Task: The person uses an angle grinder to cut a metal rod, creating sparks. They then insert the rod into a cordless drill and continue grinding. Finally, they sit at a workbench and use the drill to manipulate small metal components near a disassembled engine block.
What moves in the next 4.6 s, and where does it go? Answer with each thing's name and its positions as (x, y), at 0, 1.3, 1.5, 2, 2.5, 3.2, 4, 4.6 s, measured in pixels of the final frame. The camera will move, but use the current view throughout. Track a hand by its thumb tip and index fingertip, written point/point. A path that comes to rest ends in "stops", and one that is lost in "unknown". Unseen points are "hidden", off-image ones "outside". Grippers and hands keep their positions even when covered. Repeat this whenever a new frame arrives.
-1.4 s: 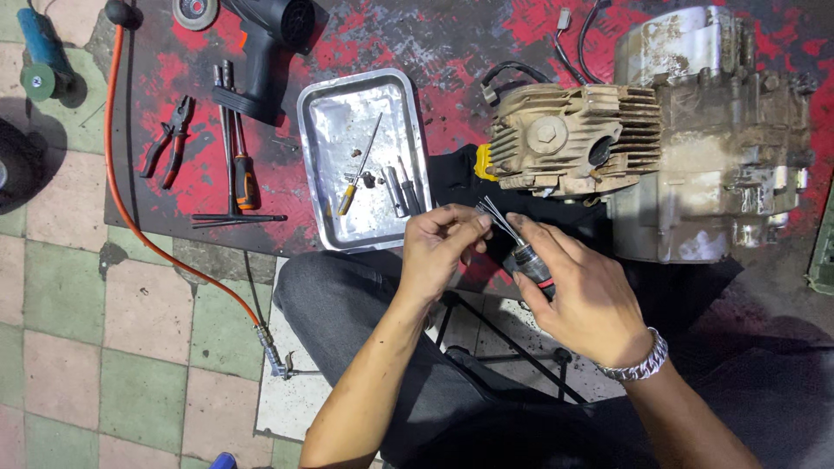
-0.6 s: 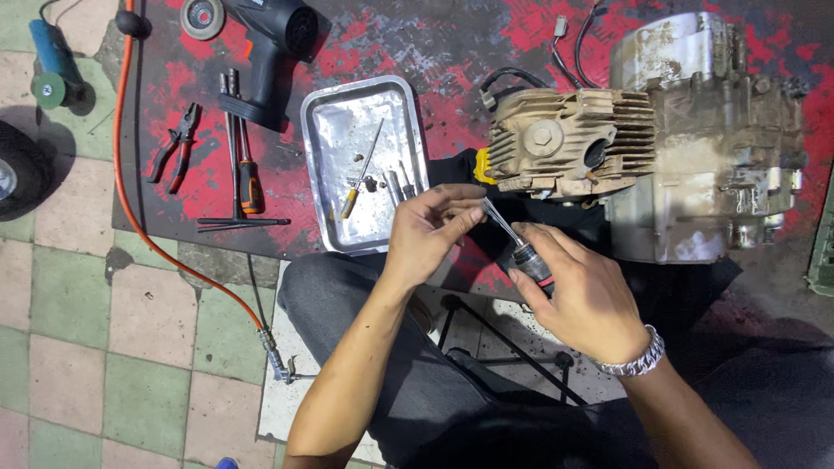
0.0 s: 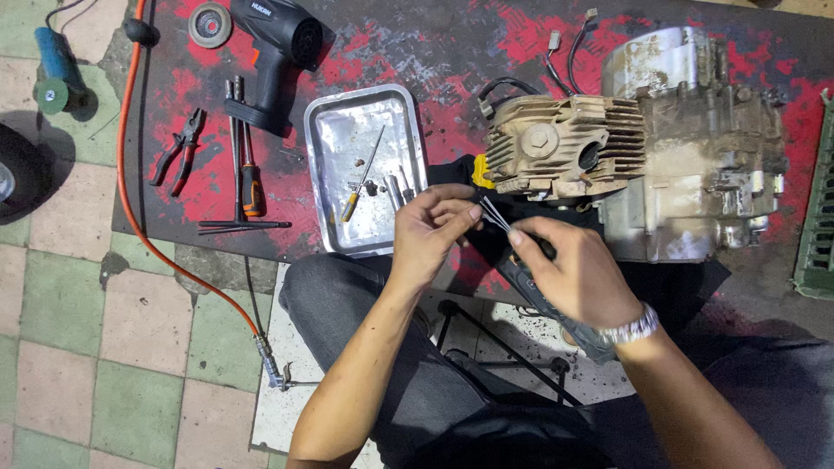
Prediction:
left hand: (474, 214)/(469, 195) (464, 224)/(460, 195) (469, 223)/(466, 213) (465, 208)/(456, 228) (472, 220)/(473, 223) (460, 235)/(472, 219) (466, 224)/(468, 206) (474, 219)/(470, 212)
right hand: (514, 238)/(519, 231) (501, 232)/(499, 230) (501, 232)/(499, 229) (504, 225)/(499, 227) (505, 222)/(501, 226) (496, 229)/(498, 229) (498, 229)/(499, 225) (497, 229)/(496, 221)

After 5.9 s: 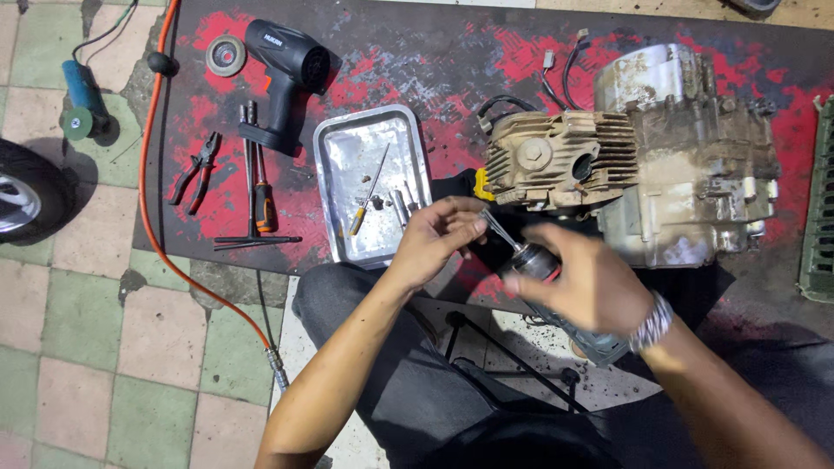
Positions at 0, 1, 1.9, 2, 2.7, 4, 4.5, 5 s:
black cordless drill with red ring: (567, 297) (604, 299) (597, 294) (599, 294) (599, 293) (595, 297) stops
bundle of thin steel wires: (499, 229) (484, 315) (481, 312) (482, 313) (483, 313) (492, 313) stops
left hand: (479, 226)/(482, 210) (477, 303)/(469, 297) (458, 311)/(464, 296) (453, 314)/(469, 294) (467, 289)/(466, 306) (471, 307)/(465, 314) (468, 325)/(456, 318) (488, 306)/(480, 334)
right hand: (517, 285)/(531, 239) (497, 310)/(502, 305) (495, 305)/(500, 302) (496, 306)/(500, 302) (495, 312)/(497, 299) (510, 325)/(513, 289) (511, 326)/(511, 283) (512, 325)/(512, 281)

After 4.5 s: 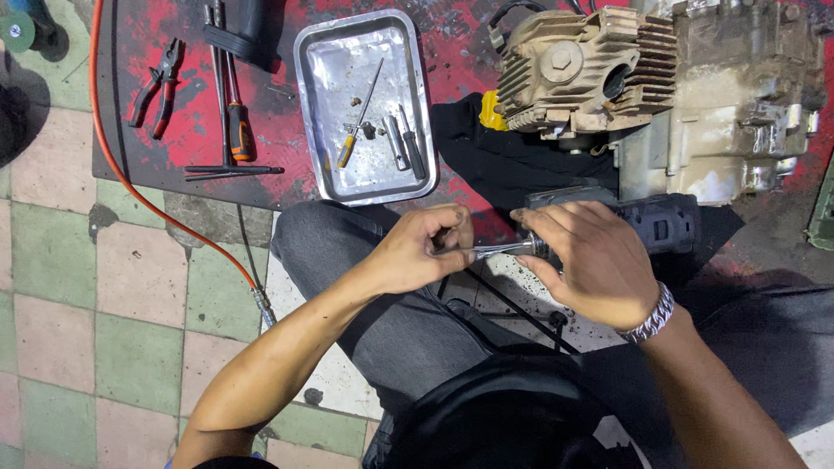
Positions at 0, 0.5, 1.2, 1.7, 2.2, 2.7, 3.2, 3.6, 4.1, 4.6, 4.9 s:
black cordless drill with red ring: (618, 232) (617, 233) (600, 239) (604, 234) (606, 240) (614, 233) (605, 254) (620, 261) (614, 239) (617, 236) (624, 235)
bundle of thin steel wires: (494, 249) (500, 249) (492, 252) (504, 246) hidden hidden hidden (510, 233) (504, 224) (497, 219) (496, 218)
left hand: (470, 262)/(457, 254) (493, 243)/(482, 272) (511, 243)/(513, 263) (509, 257)/(510, 245) (553, 272)/(545, 212) (549, 247)/(543, 226) (548, 252)/(550, 233) (505, 241)/(501, 223) (485, 227)/(486, 211) (467, 225)/(459, 212) (468, 229)/(467, 214)
right hand: (520, 262)/(522, 216) (520, 262)/(523, 213) (561, 270)/(571, 207) (560, 269)/(571, 209) (588, 262)/(593, 212) (587, 256)/(602, 216) (579, 261)/(604, 239) (545, 271)/(566, 214) (538, 253)/(557, 204) (534, 247)/(555, 198) (514, 231)/(519, 207)

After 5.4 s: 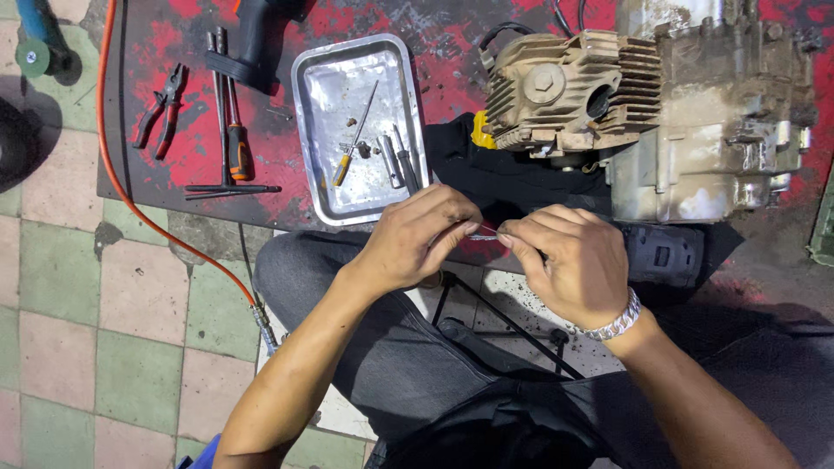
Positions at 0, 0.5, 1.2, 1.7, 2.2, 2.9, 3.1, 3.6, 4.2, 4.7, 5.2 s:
bundle of thin steel wires: (487, 236) (489, 238) (490, 234) (492, 237) (497, 235) (497, 239) (502, 241) (497, 245) (507, 246) (490, 242) hidden
single thin steel wire strand: hidden hidden hidden (454, 231) (384, 199) (370, 155) stops
left hand: (472, 230)/(472, 217) (477, 219)/(467, 222) (456, 228)/(445, 226) (455, 236)/(447, 229) (386, 202)/(382, 207) (499, 242)/(495, 240) (495, 244)/(492, 250) (491, 246)/(492, 246) (511, 255)/(500, 244) (560, 253)/(563, 223) (565, 259)/(567, 242)
right hand: (506, 240)/(508, 233) (502, 241)/(505, 234) (523, 255)/(537, 217) (521, 258)/(535, 220) (525, 254)/(540, 222) (522, 256)/(534, 221) (523, 256)/(535, 221) (517, 260)/(530, 229) (516, 265)/(533, 221) (572, 278)/(590, 232) (581, 263)/(601, 224)

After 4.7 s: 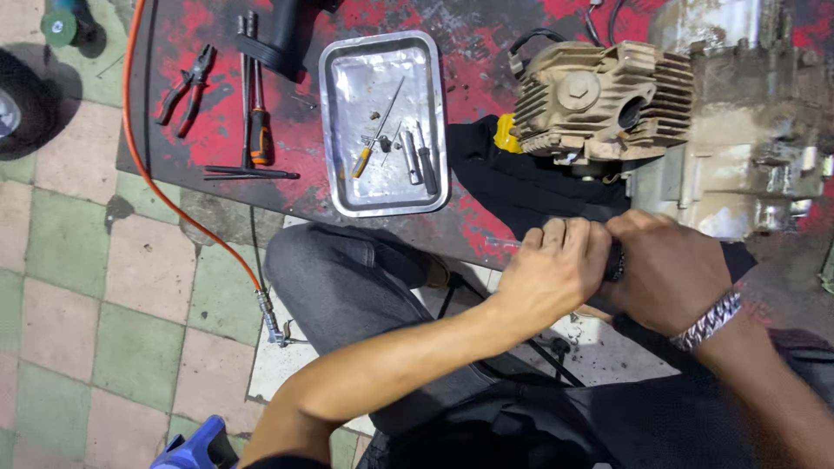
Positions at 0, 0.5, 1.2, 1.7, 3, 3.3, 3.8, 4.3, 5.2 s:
black cordless drill with red ring: (639, 263) (640, 259) (610, 259) (569, 288) (615, 276) (617, 268) (621, 272) (628, 271) (628, 266)
bundle of thin steel wires: (509, 242) hidden hidden hidden (507, 248) (512, 255) (503, 251) (467, 254) (457, 303)
left hand: (580, 258)/(586, 229) (583, 265)/(586, 249) (570, 239)/(571, 231) (520, 333)/(513, 316) (593, 259)/(555, 268) (588, 232)/(550, 251) (517, 255)/(513, 258) (467, 257)/(466, 263) (430, 273)/(433, 249)
right hand: (589, 284)/(610, 240) (599, 270)/(623, 233) (591, 276)/(605, 246) (542, 296)/(552, 281) (597, 284)/(613, 256) (594, 288)/(613, 256) (582, 296)/(604, 234) (563, 285)/(579, 239) (462, 288)/(447, 292)

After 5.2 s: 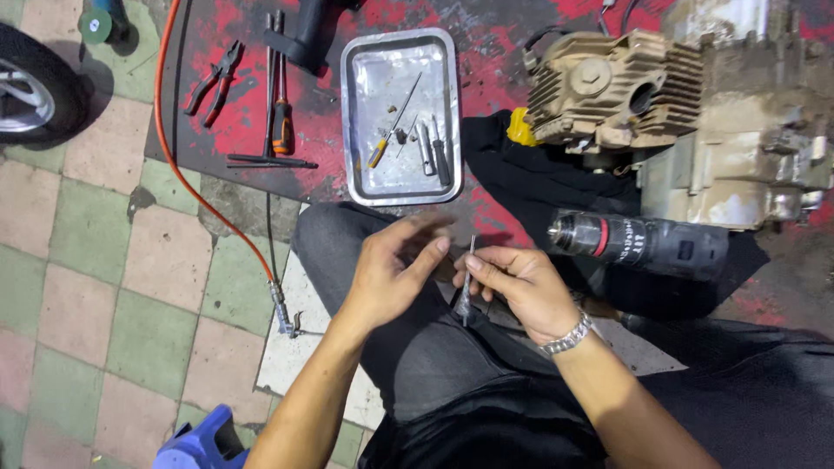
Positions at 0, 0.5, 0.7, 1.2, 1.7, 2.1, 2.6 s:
bundle of thin steel wires: (468, 278) (468, 294) (476, 317) (473, 287) (476, 255) (461, 238) (454, 234)
single thin steel wire strand: (407, 138) (407, 138) (407, 138) (407, 138) (429, 179) (450, 219) (452, 230)
left hand: (443, 243)/(446, 222) (459, 265)/(469, 248) (456, 273)/(469, 262) (455, 255)/(451, 253) (396, 150)/(396, 152) (436, 256)/(429, 257) (439, 270)/(434, 269)
right hand: (474, 263)/(459, 267) (473, 270)/(460, 278) (468, 287)/(458, 296) (466, 271)/(459, 275) (475, 238)/(466, 241) (463, 220)/(453, 224) (461, 224)/(450, 225)

